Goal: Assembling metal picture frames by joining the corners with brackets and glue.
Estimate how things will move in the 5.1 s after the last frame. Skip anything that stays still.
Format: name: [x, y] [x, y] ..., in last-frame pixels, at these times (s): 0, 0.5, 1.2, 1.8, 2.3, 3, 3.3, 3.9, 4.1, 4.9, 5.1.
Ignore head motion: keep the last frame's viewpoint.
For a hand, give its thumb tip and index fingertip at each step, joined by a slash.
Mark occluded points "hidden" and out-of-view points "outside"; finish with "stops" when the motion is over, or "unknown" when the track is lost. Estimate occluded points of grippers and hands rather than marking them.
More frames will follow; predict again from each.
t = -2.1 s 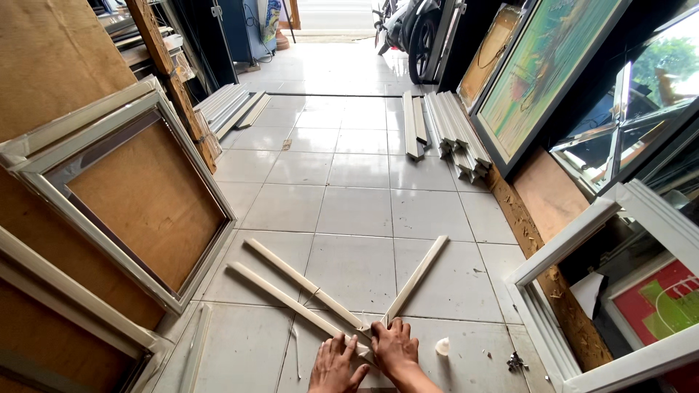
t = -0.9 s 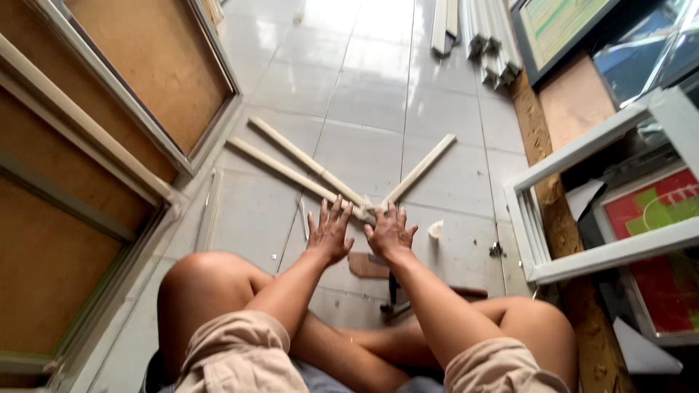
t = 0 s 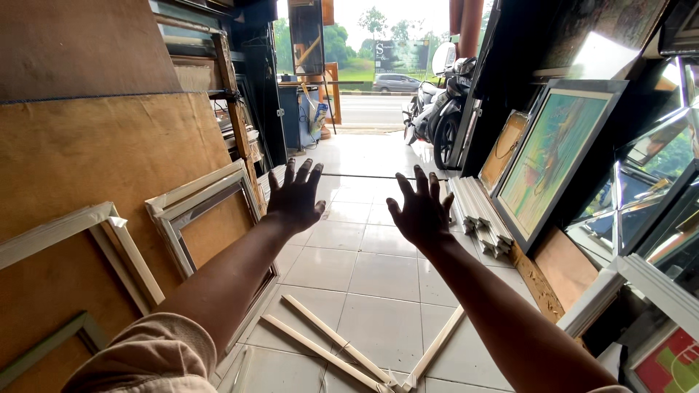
cream mitred frame strip: [240, 371] [240, 371] [275, 326] [362, 362] [360, 352] [378, 348] [376, 350] [409, 339] stops
left hand: [323, 204]/[320, 169] outside [269, 338]/[272, 350] [362, 363]/[365, 368] [360, 359]/[363, 361] [380, 360]/[376, 350] [373, 358]/[372, 349] [400, 374]/[397, 371] [412, 389]/[407, 376] outside [395, 387]/[387, 380]
right hand: [390, 202]/[398, 177] [322, 371]/[325, 363] [310, 372]/[311, 372] outside outside outside outside [419, 387]/[409, 383] [420, 391]/outside [414, 392]/outside [420, 386]/[411, 390]

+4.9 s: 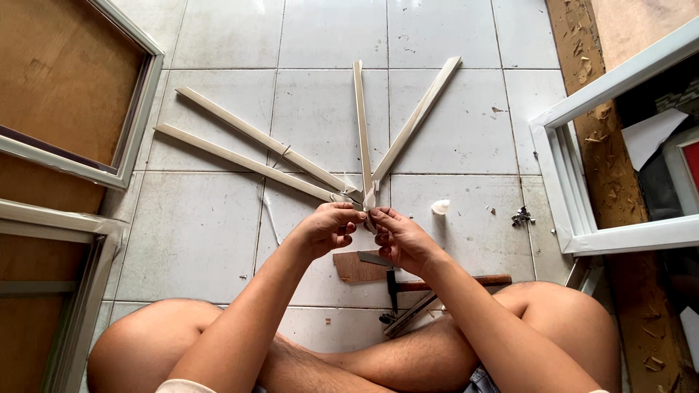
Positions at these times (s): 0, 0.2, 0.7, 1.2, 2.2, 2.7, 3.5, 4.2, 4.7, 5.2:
cream mitred frame strip: [364, 144] [367, 143] [424, 124] [430, 140] [428, 131] [430, 128] [412, 139] stops
cream mitred frame strip: [260, 168] [260, 168] [260, 168] [258, 168] [244, 160] [250, 161] [240, 183] [242, 183] [234, 169] [227, 172]
flat metal cutter blade: [375, 259] [375, 259] [375, 259] [375, 259] [375, 259] [375, 259] [370, 267] [378, 213] [377, 197] [358, 228]
left hand: [365, 218]/[354, 208] [349, 203]/[339, 192] [357, 211]/[360, 202] [351, 219]/[352, 182] [368, 238]/[376, 215] [333, 213]/[336, 200] [331, 228]/[332, 215] [337, 225]/[338, 213] [321, 224]/[323, 212] [317, 218]/[325, 213]
right hand: [373, 210]/[370, 213] [381, 201]/[369, 206] [405, 189]/[403, 199] [388, 203]/[391, 205] [397, 198]/[398, 197] [399, 199]/[399, 198] [382, 267]/[387, 253] [380, 222]/[385, 223] [383, 207]/[382, 198] [360, 239]/[358, 232]

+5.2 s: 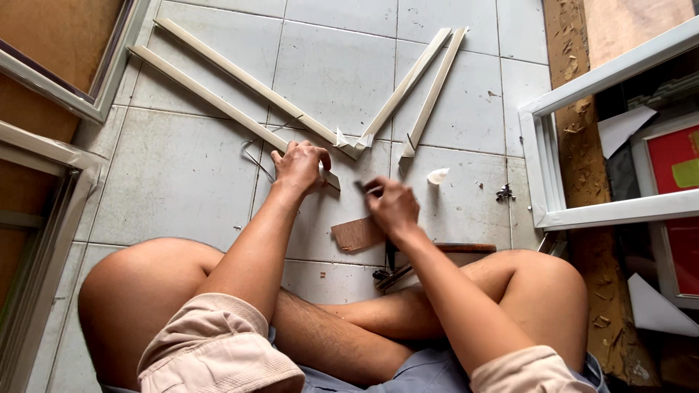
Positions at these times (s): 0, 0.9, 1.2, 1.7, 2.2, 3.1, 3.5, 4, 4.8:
cream mitred frame strip: [431, 95] [431, 95] [431, 95] [426, 102] [417, 104] [409, 116] stops
cream mitred frame strip: [234, 114] [241, 110] [249, 126] [261, 129] stops
flat metal cutter blade: [362, 187] [350, 238] stops
left hand: [318, 175]/[327, 171] [330, 177]/[333, 166] [351, 184]/[350, 171] [363, 194]/[364, 175] [363, 193]/[364, 180] stops
right hand: [363, 197]/[361, 191] [362, 217]/[363, 214] [394, 172]/[421, 176] [396, 173]/[401, 179] [380, 179]/[387, 179] [379, 181]/[379, 194] stops

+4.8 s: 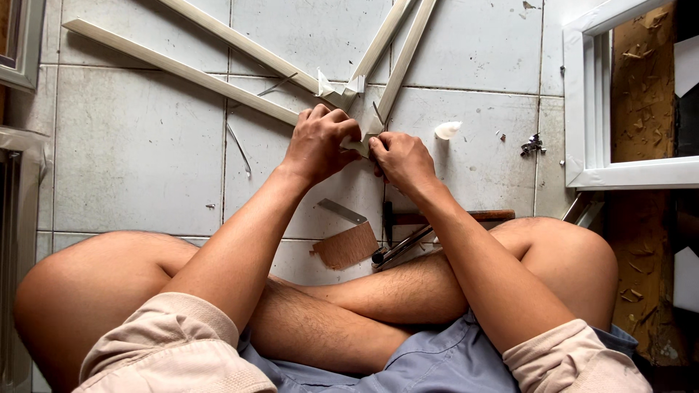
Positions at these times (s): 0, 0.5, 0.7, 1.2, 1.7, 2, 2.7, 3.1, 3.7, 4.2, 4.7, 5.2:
small white glue bottle: [447, 131] [447, 131] [447, 131] [447, 131] [447, 131] [447, 131] [450, 130] [389, 171] [384, 171] [377, 170] [396, 165] [400, 161]
left hand: [358, 157]/[352, 142] [362, 161]/[356, 141] [360, 160]/[356, 139] [360, 163]/[363, 137] [359, 162]/[380, 138] [364, 161]/[375, 150] stops
right hand: [373, 139]/[374, 159] [375, 139]/[376, 159] [377, 141]/[377, 160] [371, 143]/[371, 160] [373, 144]/[370, 160] [381, 156]/[375, 163] [440, 135]/[452, 120] [375, 179]/[379, 176] [374, 182]/[379, 177] [369, 182]/[374, 173] [387, 175]/[391, 170] [391, 172]/[393, 166]

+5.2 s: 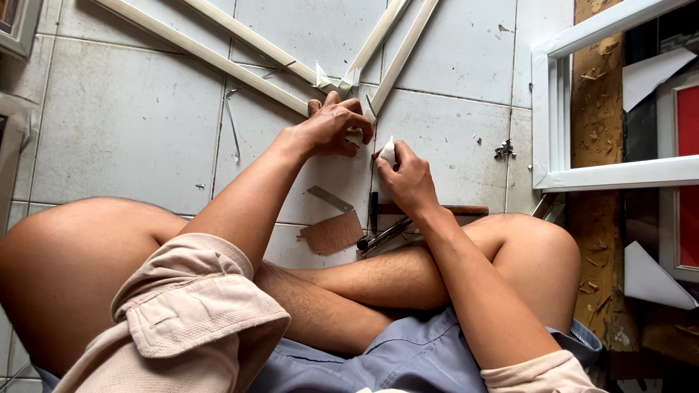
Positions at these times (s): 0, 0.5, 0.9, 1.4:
small white glue bottle: [388, 153] [382, 158] [379, 161] [373, 164]
right hand: [379, 161]/[381, 158] [378, 167]/[381, 158] [377, 170]/[384, 165] [372, 173]/[383, 173]

